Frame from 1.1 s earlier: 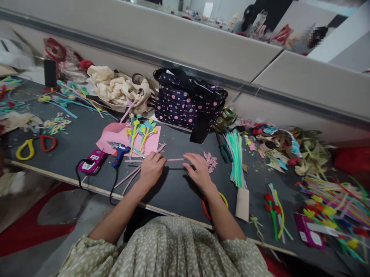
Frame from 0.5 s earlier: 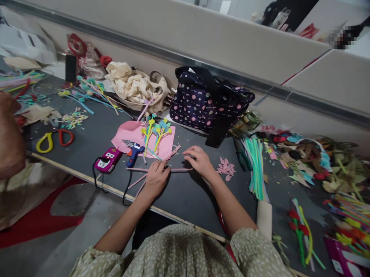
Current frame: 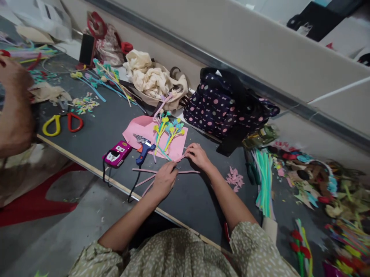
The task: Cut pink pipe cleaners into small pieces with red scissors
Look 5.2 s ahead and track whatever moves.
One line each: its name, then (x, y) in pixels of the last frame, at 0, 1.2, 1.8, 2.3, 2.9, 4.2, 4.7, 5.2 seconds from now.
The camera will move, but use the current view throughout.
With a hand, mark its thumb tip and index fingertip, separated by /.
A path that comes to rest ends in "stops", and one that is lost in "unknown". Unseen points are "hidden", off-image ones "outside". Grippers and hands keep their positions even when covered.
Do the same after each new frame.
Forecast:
pink pipe cleaner with a curved tip: (166, 172) (162, 171) (162, 171) (162, 171) (162, 170) (159, 170) stops
pair of straight pink pipe cleaners: (164, 169) (167, 164) (165, 164) (166, 166) (167, 164) (166, 162) stops
left hand: (176, 174)/(180, 172) (169, 170)/(176, 167) (170, 170)/(177, 167) (168, 171)/(176, 169) (167, 170)/(175, 167) (166, 167)/(172, 165) stops
right hand: (187, 154)/(186, 155) (199, 143)/(198, 144) (190, 153)/(188, 147) (198, 146)/(196, 148) (190, 152)/(189, 153) (191, 138)/(189, 139) (196, 131)/(193, 132) (194, 132)/(192, 132)

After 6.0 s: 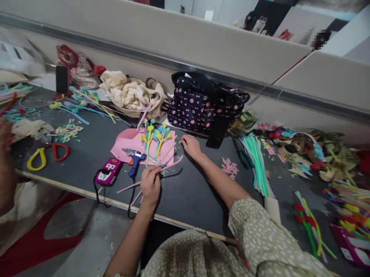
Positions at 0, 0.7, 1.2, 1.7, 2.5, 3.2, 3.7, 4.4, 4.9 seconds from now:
pink pipe cleaner with a curved tip: (151, 178) (151, 177) (151, 175) (151, 175) (150, 176) (151, 176) (150, 175) (164, 176) (183, 181)
pair of straight pink pipe cleaners: (154, 170) (154, 170) (154, 170) (154, 170) (154, 170) (154, 170) (154, 170) (166, 171) (190, 178)
left hand: (157, 173)/(161, 169) (157, 173)/(161, 169) (157, 173)/(161, 169) (157, 173)/(161, 169) (157, 173)/(161, 169) (156, 173)/(160, 169) (156, 172)/(160, 169) (166, 174)/(171, 171) (191, 180)/(189, 175)
right hand: (182, 142)/(180, 142) (182, 149)/(177, 149) (184, 139)/(179, 135) (186, 137)/(180, 131) (182, 138)/(179, 131) (183, 155)/(178, 150) (186, 157)/(179, 153) (184, 185)/(178, 164) (201, 167)/(196, 166)

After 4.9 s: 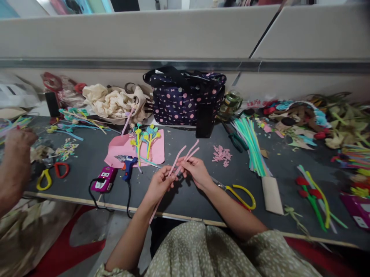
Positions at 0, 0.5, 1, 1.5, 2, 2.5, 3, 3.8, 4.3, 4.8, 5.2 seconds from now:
pink pipe cleaner with a curved tip: (168, 178) (180, 179) (188, 179) (189, 182) (184, 181) (184, 184) (176, 187) (164, 188) (163, 184) (161, 181) (157, 179)
pair of straight pink pipe cleaners: (175, 173) (186, 172) (193, 173) (194, 177) (192, 176) (191, 180) (178, 187) (168, 187) stops
left hand: (176, 175)/(176, 171) (190, 175)/(188, 172) (199, 174)/(194, 174) (202, 177)/(197, 176) (197, 176)/(192, 176) (200, 178)/(201, 178) (185, 185)/(189, 187) (177, 185)/(177, 182) (180, 180)/(179, 181) (179, 176)/(179, 177) (183, 173)/(182, 173)
right hand: (182, 161)/(180, 160) (191, 167)/(190, 167) (198, 171)/(198, 171) (213, 164)/(213, 163) (234, 153)/(234, 150) (203, 175)/(197, 172) (213, 177)/(208, 169) (214, 181)/(209, 176) (231, 191)/(226, 185) (228, 188)/(223, 183) (231, 184)/(226, 179)

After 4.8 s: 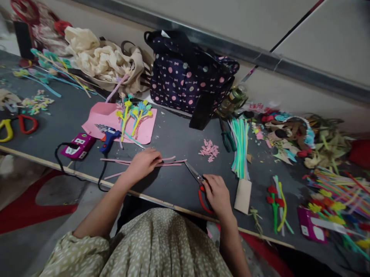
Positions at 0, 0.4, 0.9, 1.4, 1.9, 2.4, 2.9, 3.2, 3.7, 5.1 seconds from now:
pair of straight pink pipe cleaners: (146, 167) (146, 167) (146, 167) (146, 167) (146, 167) (146, 167) (146, 167) (146, 167) (146, 167) (150, 158)
left hand: (160, 160)/(160, 162) (165, 159)/(164, 159) (170, 165)/(169, 166) (175, 160)/(174, 162) (192, 147)/(189, 152) (166, 116)/(165, 120) (162, 111)/(162, 112) (161, 107)/(162, 108) (168, 130)/(165, 132) (166, 148)/(165, 150)
right hand: (205, 182)/(202, 176) (209, 178)/(205, 173) (210, 150)/(207, 148) (216, 147)/(213, 148) (193, 149)/(189, 151) (200, 149)/(197, 141) (212, 157)/(208, 149) (214, 159)/(212, 152) (214, 175)/(209, 173) (202, 193)/(201, 177)

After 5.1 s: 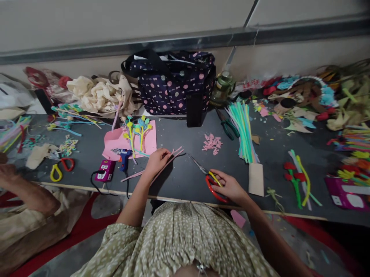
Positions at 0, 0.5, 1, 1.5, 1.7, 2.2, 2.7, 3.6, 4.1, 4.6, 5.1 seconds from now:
red and yellow handled scissors: (208, 175) (214, 173) (218, 174) (218, 173) (217, 172) (216, 172) (216, 171) (215, 168) (218, 167) (224, 168) (221, 169)
pair of straight pink pipe cleaners: (161, 165) (165, 164) (174, 166) (175, 167) (175, 169) (176, 168) (177, 166) (178, 162) (176, 161) (176, 162) (182, 161)
left hand: (170, 155)/(170, 156) (177, 154)/(177, 157) (188, 158)/(187, 161) (191, 158)/(189, 162) (194, 159)/(192, 163) (196, 160)/(194, 164) (196, 159)/(195, 163) (193, 158)/(192, 163) (190, 159)/(189, 162) (192, 158)/(191, 159) (198, 159)/(196, 163)
right hand: (212, 186)/(210, 171) (214, 185)/(211, 171) (213, 179)/(213, 172) (213, 176)/(212, 174) (213, 176)/(211, 174) (212, 176)/(211, 175) (212, 175)/(212, 175) (212, 170)/(212, 173) (214, 172)/(213, 174) (222, 175)/(220, 173) (218, 176)/(217, 175)

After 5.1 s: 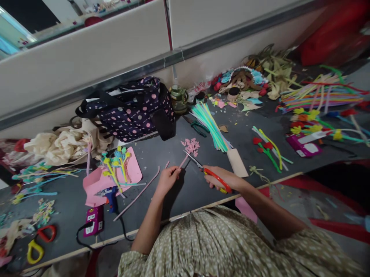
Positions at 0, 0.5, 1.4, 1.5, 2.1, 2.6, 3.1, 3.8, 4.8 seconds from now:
left hand: (181, 169)/(182, 173) (184, 169)/(185, 173) (180, 167)/(182, 170) (178, 168)/(180, 170) (172, 170)/(175, 171) (173, 171)/(175, 172) (179, 172)/(181, 174) (180, 172)/(182, 174) (173, 173)/(176, 175)

